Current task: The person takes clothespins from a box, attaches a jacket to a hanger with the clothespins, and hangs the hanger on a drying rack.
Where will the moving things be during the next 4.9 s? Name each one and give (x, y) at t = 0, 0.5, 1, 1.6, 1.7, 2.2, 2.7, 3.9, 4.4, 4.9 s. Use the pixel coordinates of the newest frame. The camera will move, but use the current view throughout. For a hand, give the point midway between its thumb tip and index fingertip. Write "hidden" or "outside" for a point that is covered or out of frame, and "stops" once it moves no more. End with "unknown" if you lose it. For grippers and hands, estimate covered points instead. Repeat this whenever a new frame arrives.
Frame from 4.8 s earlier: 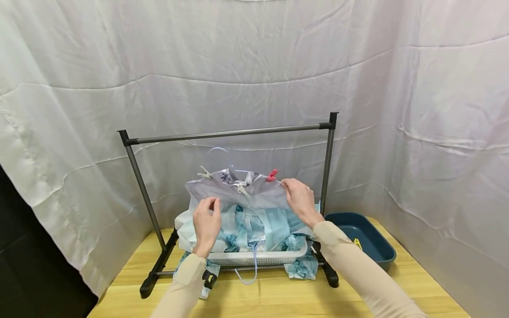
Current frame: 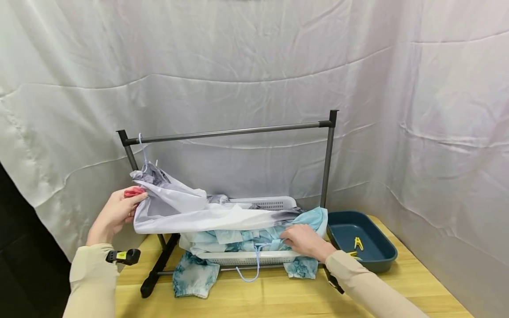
lavender and white jacket: (177, 208) (175, 213) (177, 213) (175, 212) (174, 211) (177, 211) (163, 205) (163, 212) stops
turquoise and white jacket: (253, 238) (253, 238) (253, 238) (255, 240) (254, 241) (252, 237) (249, 231) (258, 220) stops
light blue hanger: (258, 251) (258, 251) (258, 251) (258, 253) (257, 253) (256, 239) (271, 202) (268, 178) (261, 179) (258, 178)
left hand: (149, 195) (146, 197) (141, 187) (237, 218) (239, 219) (225, 216) (189, 209) (224, 197) (222, 207) (222, 202)
right hand: (284, 243) (282, 242) (281, 238) (279, 243) (280, 243) (280, 232) (290, 213) (289, 188) (284, 185) (285, 181)

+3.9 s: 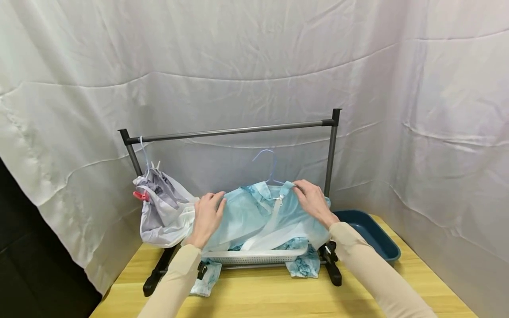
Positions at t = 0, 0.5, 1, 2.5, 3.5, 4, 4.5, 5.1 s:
light blue hanger: (271, 178) (264, 178) stops
right hand: (293, 187) (287, 184) (289, 180) (295, 192) (309, 200) (311, 200) (311, 195) (332, 198)

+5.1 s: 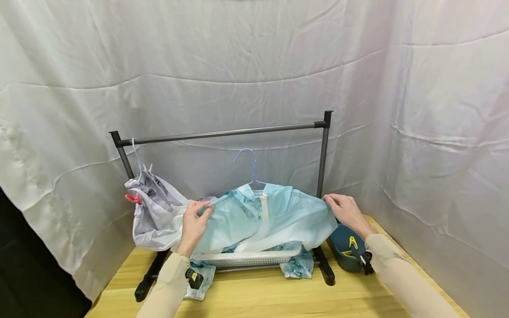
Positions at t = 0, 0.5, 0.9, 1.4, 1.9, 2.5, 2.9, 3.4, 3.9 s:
yellow clothespin: (353, 242) (353, 242) (353, 242) hidden hidden (347, 246) (346, 249) (343, 247) hidden
right hand: (325, 198) (332, 209) (338, 218) (347, 247) (347, 252) (351, 248) stops

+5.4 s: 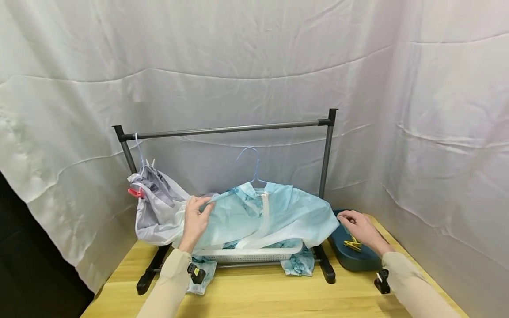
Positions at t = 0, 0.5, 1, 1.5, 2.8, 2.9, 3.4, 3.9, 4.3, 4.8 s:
light blue hanger: (257, 178) (256, 178) (256, 178) (258, 179) (259, 179) (258, 179) (261, 172) (262, 168) stops
teal clothespin: (340, 222) (335, 214) (327, 203) (311, 194) (263, 187) (260, 188) (251, 187) (241, 186) (237, 186) (235, 188)
right hand: (339, 217) (334, 209) (328, 198) (313, 190) (267, 185) (263, 186) (254, 182) (243, 183) (238, 183) (234, 185)

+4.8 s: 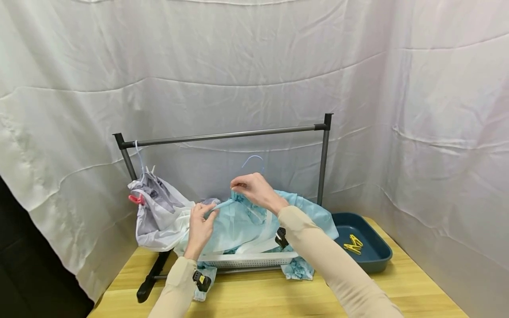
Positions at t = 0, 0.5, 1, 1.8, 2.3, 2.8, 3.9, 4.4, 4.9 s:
light blue hanger: (263, 170) (263, 172) (266, 177) (262, 178) (256, 174) (253, 180) (250, 182) stops
right hand: (233, 190) (231, 191) (233, 192) (229, 193) (237, 191) (253, 194) (297, 190) (313, 197) (326, 206)

